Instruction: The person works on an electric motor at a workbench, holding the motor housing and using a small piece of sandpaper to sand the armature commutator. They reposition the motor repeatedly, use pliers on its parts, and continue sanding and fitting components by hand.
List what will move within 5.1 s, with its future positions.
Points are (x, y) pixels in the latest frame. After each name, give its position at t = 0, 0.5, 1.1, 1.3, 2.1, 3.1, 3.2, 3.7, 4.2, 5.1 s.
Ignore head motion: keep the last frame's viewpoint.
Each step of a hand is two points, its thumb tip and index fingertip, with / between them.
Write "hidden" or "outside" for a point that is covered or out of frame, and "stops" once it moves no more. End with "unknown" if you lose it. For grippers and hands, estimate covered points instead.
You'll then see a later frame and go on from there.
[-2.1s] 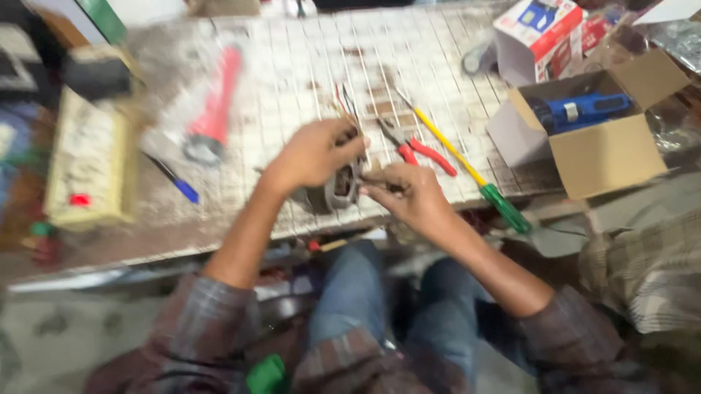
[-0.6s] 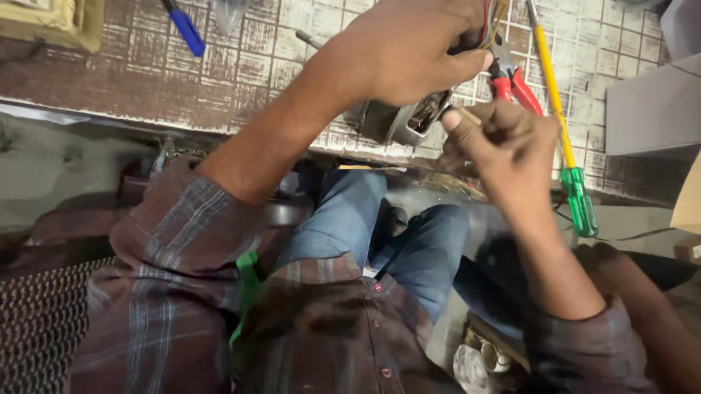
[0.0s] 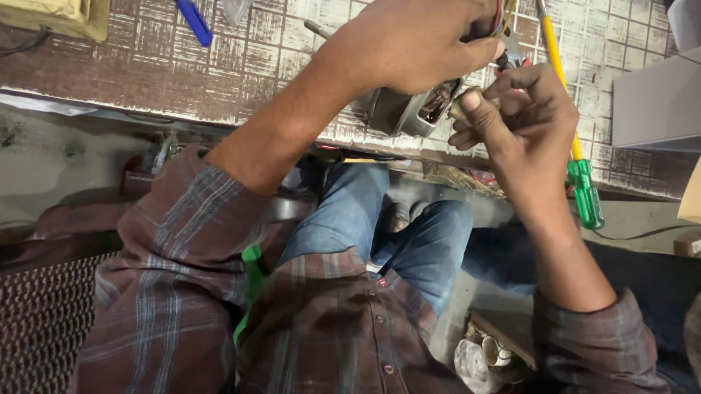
grey electric motor with wires: (410, 105) (414, 106) (412, 106) (412, 104) (396, 100) (402, 103) (402, 102) (405, 102) (390, 94) (397, 101)
small piece of sandpaper: (462, 106) (457, 112) (455, 115) (455, 114) (442, 111) (446, 111) (444, 111) (452, 112) (673, 51) (494, 127)
left hand: (494, 50)/(475, 35) (497, 52)/(480, 37) (495, 51)/(474, 40) (495, 52)/(473, 45) (474, 56)/(455, 38) (488, 58)/(463, 43) (488, 58)/(464, 42) (483, 59)/(462, 44) (469, 60)/(444, 55) (482, 59)/(461, 42)
right hand: (470, 97)/(494, 89) (463, 124)/(469, 106) (465, 121)/(460, 102) (454, 121)/(463, 99) (441, 121)/(447, 104) (450, 131)/(456, 102) (452, 132)/(459, 105) (452, 134)/(460, 107) (683, 53)/(664, 45) (516, 143)/(509, 126)

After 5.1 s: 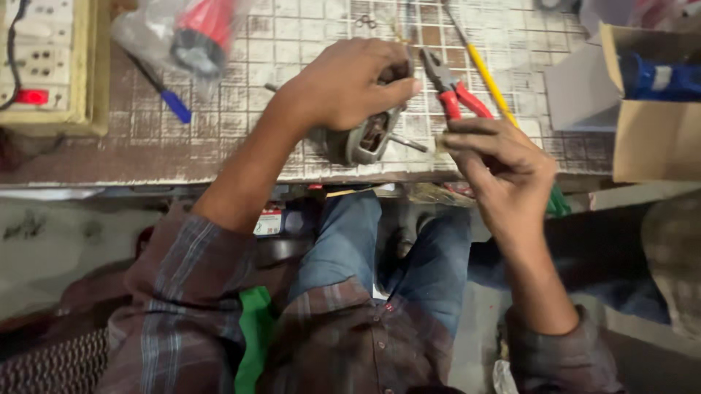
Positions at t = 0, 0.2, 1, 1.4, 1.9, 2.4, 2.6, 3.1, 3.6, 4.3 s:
grey electric motor with wires: (356, 136) (363, 136) (370, 135) (362, 136) (359, 135) (365, 134) (368, 134) (368, 135) (369, 135) (362, 138)
small piece of sandpaper: (441, 142) (400, 142) (402, 139) (401, 137) (403, 134) (402, 140) (402, 136) (425, 132) (403, 142) (419, 134)
right hand: (464, 152)/(452, 139) (419, 151)/(407, 138) (406, 148)/(408, 133) (403, 141)/(404, 129) (396, 142)/(398, 148) (405, 158)/(407, 130) (403, 151)/(406, 137) (409, 139)/(410, 148) (406, 149)/(407, 138) (409, 141)/(406, 142)

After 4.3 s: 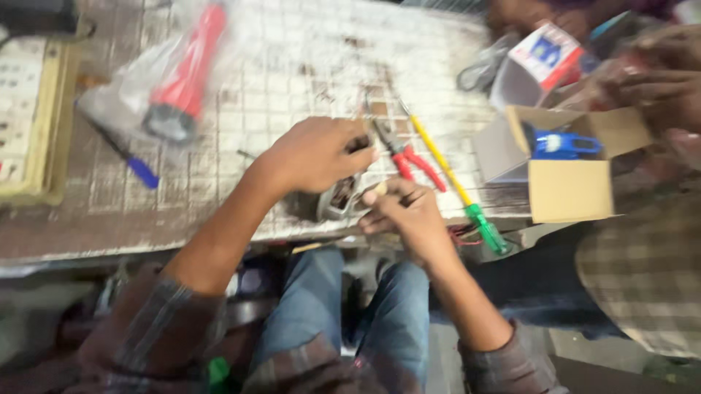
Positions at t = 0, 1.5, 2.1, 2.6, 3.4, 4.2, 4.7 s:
small piece of sandpaper: (379, 189) (367, 192) (369, 195) (367, 192) (380, 199) (397, 201) (388, 231)
left hand: (375, 156)/(361, 147) (377, 154)/(363, 144) (379, 150)/(365, 140) (374, 151)/(360, 144) (374, 149)/(358, 140) (373, 146)/(357, 135) (373, 141)/(351, 140)
right hand: (370, 196)/(368, 197) (373, 209)/(370, 193) (376, 199)/(372, 186) (367, 198)/(362, 194) (373, 205)/(375, 187) (391, 204)/(392, 188) (389, 240)/(387, 221)

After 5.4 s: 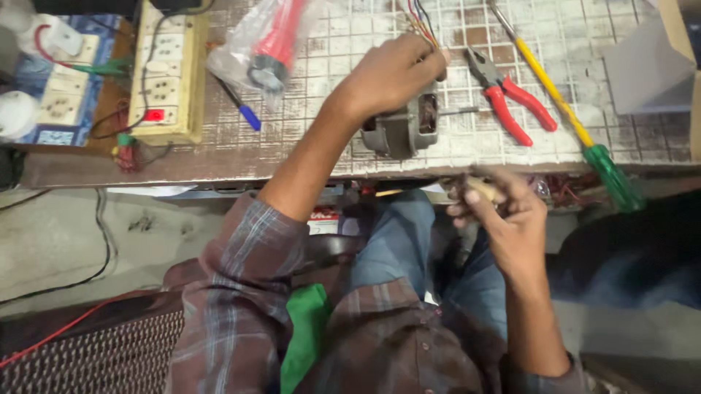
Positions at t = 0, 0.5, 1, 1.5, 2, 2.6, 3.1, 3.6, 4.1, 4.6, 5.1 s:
grey electric motor with wires: (399, 120) (400, 129) (400, 129) (400, 131) (399, 134) (402, 134) (402, 134) (402, 135) (407, 138) stops
small piece of sandpaper: (480, 189) (457, 124) (432, 158) (420, 168) (413, 176) (415, 171) (437, 126) (441, 140) (449, 132) (444, 143) (455, 161)
left hand: (444, 58)/(430, 76) (436, 67)/(423, 75) (431, 70)/(419, 76) (438, 64)/(410, 82) (440, 69)/(413, 86) (449, 74)/(417, 90) (452, 104)/(446, 97) (466, 99)/(457, 98) (464, 106)/(462, 98) (467, 100)/(463, 99) (469, 99)/(455, 98)
right hand: (471, 193)/(475, 172) (459, 135)/(465, 119) (432, 159)/(437, 135) (419, 170)/(434, 137) (416, 196)/(417, 166) (415, 190)/(420, 166) (444, 148)/(448, 128) (441, 132)/(458, 123) (447, 132)/(465, 131) (451, 134)/(469, 135) (452, 147)/(468, 144)

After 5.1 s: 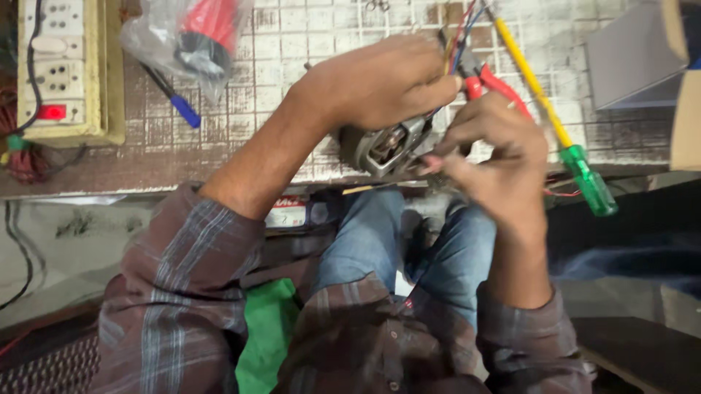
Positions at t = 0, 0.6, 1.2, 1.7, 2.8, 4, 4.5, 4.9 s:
grey electric motor with wires: (375, 138) (373, 135) (375, 134) (376, 134) (420, 113) (408, 119) (390, 117) (388, 112)
small piece of sandpaper: (429, 163) (427, 128) (424, 133) (423, 142) (424, 92) (428, 115) (470, 136) (455, 143)
left hand: (444, 91)/(428, 88) (448, 84)/(414, 93) (448, 89)/(414, 90) (449, 86)/(420, 89) (433, 37)/(445, 67) (424, 45)/(439, 69) (410, 93)/(397, 47) (422, 133)/(404, 66)
right hand: (426, 147)/(443, 144) (432, 126)/(444, 119) (429, 136)/(438, 131) (433, 139)/(440, 130) (417, 128)/(427, 66) (428, 155)/(428, 106) (473, 158)/(484, 133) (450, 164)/(454, 140)

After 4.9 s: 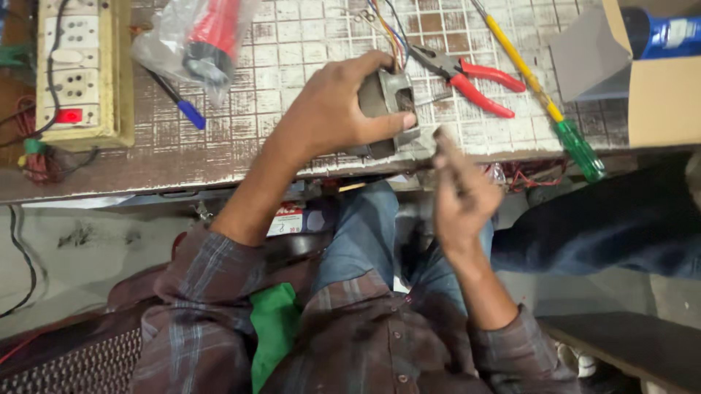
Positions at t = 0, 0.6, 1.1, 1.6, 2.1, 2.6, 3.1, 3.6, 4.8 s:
grey electric motor with wires: (378, 109) (375, 109) (373, 110) (368, 112) (368, 104) (356, 86) (362, 84) (363, 85) (366, 96)
small piece of sandpaper: (440, 137) (414, 110) (418, 121) (407, 144) (415, 147) (441, 125) (441, 83) (404, 64) (357, 104)
left hand: (409, 126)/(390, 69) (386, 155)/(387, 68) (380, 157)/(386, 69) (376, 161)/(386, 71) (398, 140)/(369, 67) (347, 46)/(348, 77) (375, 110)/(334, 93) (403, 137)/(328, 28) (399, 131)/(343, 47)
right hand: (437, 157)/(439, 134) (434, 142)/(433, 110) (426, 154)/(420, 124) (416, 173)/(406, 146) (432, 165)/(429, 140) (452, 140)/(456, 121) (448, 93)/(447, 75) (418, 66)/(396, 53) (387, 119)/(361, 90)

